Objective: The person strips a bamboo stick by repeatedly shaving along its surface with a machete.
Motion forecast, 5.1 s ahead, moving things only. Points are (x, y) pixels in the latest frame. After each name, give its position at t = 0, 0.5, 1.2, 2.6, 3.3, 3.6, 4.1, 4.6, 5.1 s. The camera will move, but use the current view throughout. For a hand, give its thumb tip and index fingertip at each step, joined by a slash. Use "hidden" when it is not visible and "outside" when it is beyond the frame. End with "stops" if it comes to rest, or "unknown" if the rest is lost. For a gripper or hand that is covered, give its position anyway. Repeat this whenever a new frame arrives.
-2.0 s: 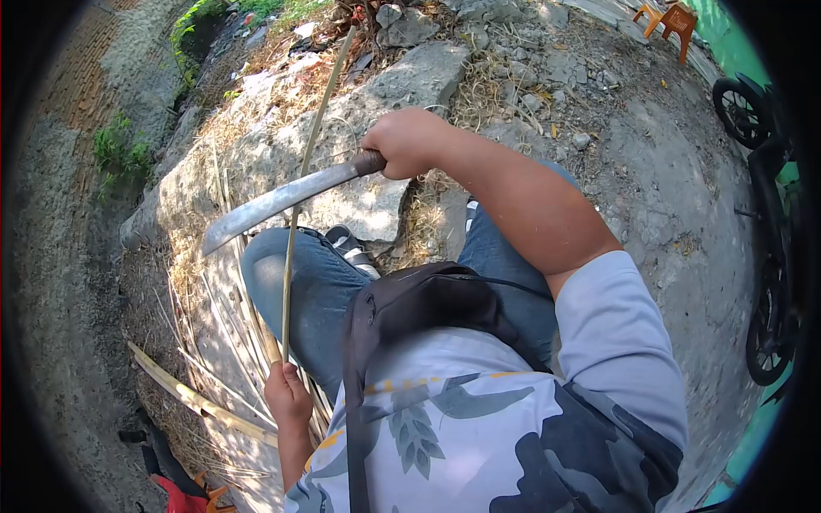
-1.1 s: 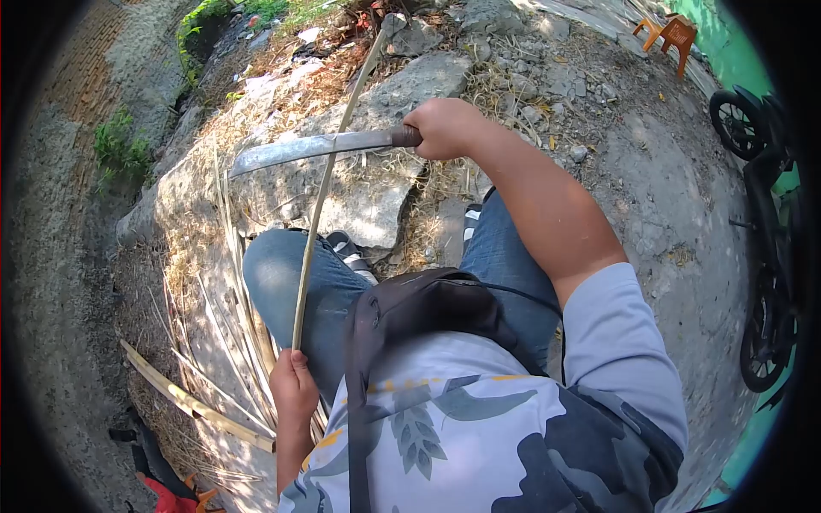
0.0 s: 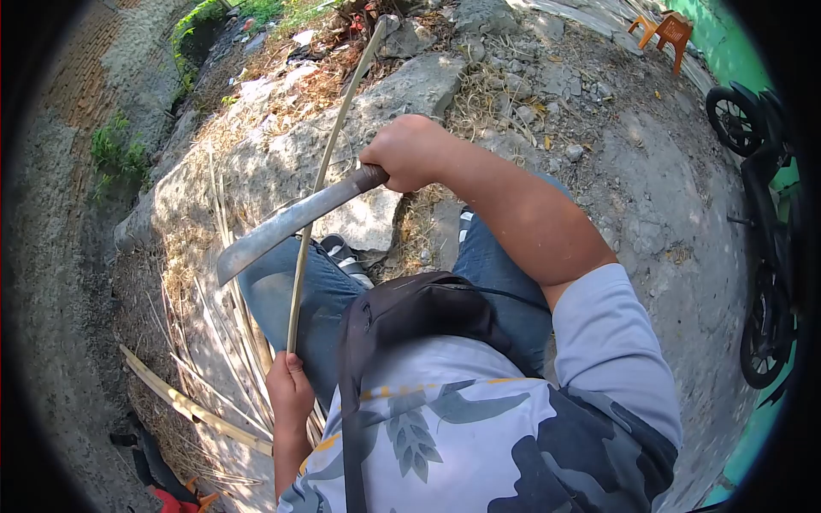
machete with brown handle: (309, 209) (317, 138) (333, 106) (313, 199) (314, 184) (340, 75) (361, 68) (327, 199) (395, 82)
long bamboo strip: (309, 218) (310, 216) (308, 216) (311, 218) (311, 216) (307, 213) (313, 213) (314, 220) (327, 223)
right hand: (393, 177)/(386, 170) (412, 145)/(410, 135) (424, 130)/(426, 120) (398, 166)/(391, 158) (406, 164)/(397, 159) (427, 110)/(431, 101) (440, 108)/(445, 100) (416, 168)/(407, 159) (460, 121)/(469, 105)

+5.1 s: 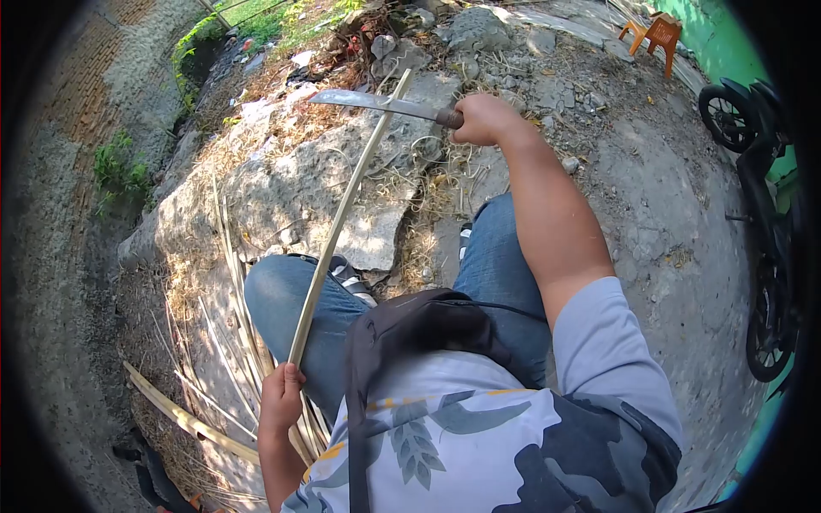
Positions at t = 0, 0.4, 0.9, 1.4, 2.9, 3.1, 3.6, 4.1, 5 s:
machete with brown handle: (391, 105) (372, 96) (341, 118) (340, 111) (350, 107) (330, 208) (353, 105) (326, 217) (335, 195)
long bamboo strip: (330, 244) (320, 248) (306, 261) (313, 246) (321, 243) (322, 247) stops
left hand: (291, 363)/(301, 382) (292, 375)/(302, 390) (291, 406)/(305, 419) (302, 391)/(315, 405) (300, 385)/(311, 403) stops
right hand: (455, 141)/(464, 126) (448, 117)/(456, 106) (424, 129)/(430, 119) (422, 134)/(426, 124) (441, 132)/(437, 125) (412, 171)/(405, 166) (446, 119)/(442, 112) (406, 175)/(398, 170) (420, 164)/(414, 159)

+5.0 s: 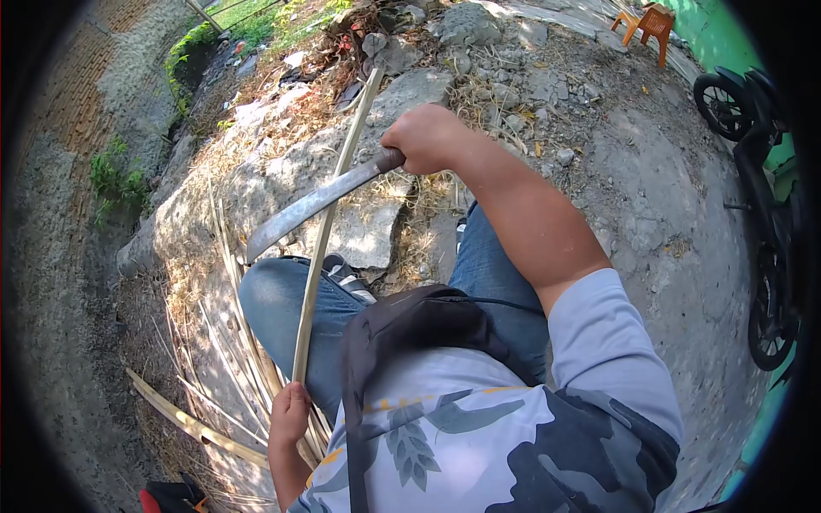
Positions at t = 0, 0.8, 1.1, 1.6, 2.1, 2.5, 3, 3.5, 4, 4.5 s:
machete with brown handle: (327, 194) (470, 58) (460, 61) (337, 48) (289, 182) (295, 197) (298, 205) (315, 114) (301, 137) (300, 229)
long bamboo strip: (318, 250) (315, 237) (315, 237) (314, 246) (292, 220) (291, 229) (293, 234) (300, 227) (309, 227) (307, 225)
left hand: (296, 382)/(308, 402) (298, 383)/(311, 400) (297, 383)/(310, 400) (297, 382)/(310, 398) (285, 331)/(303, 344) (291, 307)/(306, 321) (300, 303)/(303, 316) (311, 304)/(312, 312) (317, 308)/(315, 312) (317, 308)/(314, 312)
right hand: (411, 160)/(406, 154) (459, 93)/(467, 100) (449, 92)/(460, 99) (408, 108)/(421, 99) (380, 155)/(383, 143) (381, 159)/(380, 146) (380, 166)/(376, 156) (404, 117)/(406, 102) (395, 142)/(390, 133) (372, 189)/(364, 184)

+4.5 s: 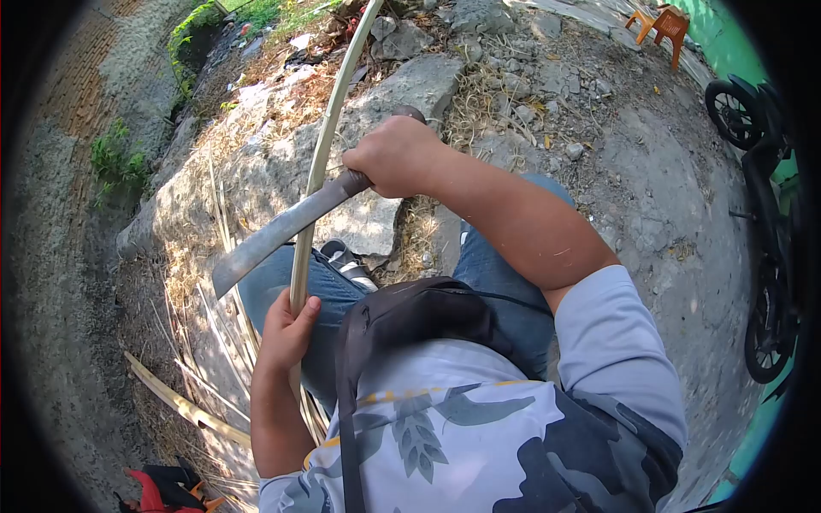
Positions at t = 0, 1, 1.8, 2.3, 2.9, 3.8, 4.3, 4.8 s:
machete with brown handle: (301, 215) (310, 118) (310, 113) (294, 181) (312, 114) (332, 111) (315, 176) (416, 28)
right hand: (379, 176)/(370, 170) (404, 120)/(404, 112) (406, 122)/(405, 115) (384, 161)/(382, 151) (411, 124)/(408, 118) (420, 131)/(421, 126) (412, 143)/(402, 138) (453, 87)/(454, 80)

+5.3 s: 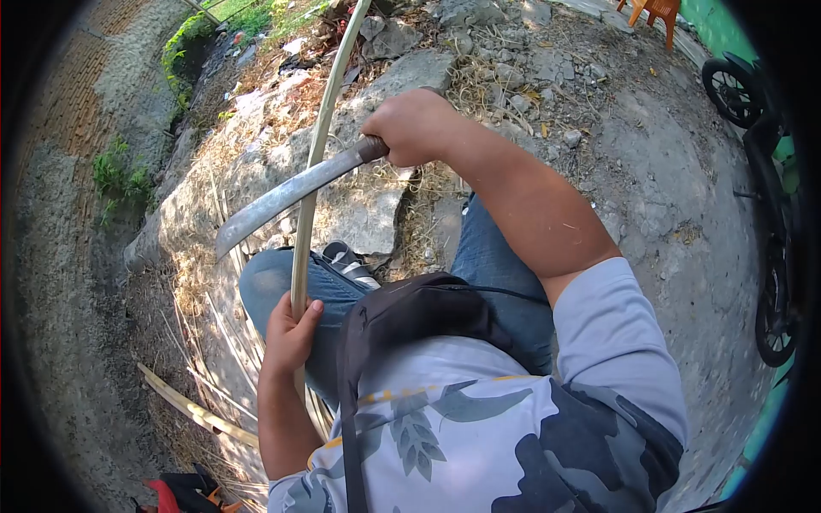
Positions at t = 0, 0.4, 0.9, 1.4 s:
machete with brown handle: (305, 182) (319, 116) (315, 93) (310, 190)
right hand: (397, 150)/(387, 143) (417, 120)/(407, 114) (415, 110)/(405, 101) (396, 156)/(387, 151)

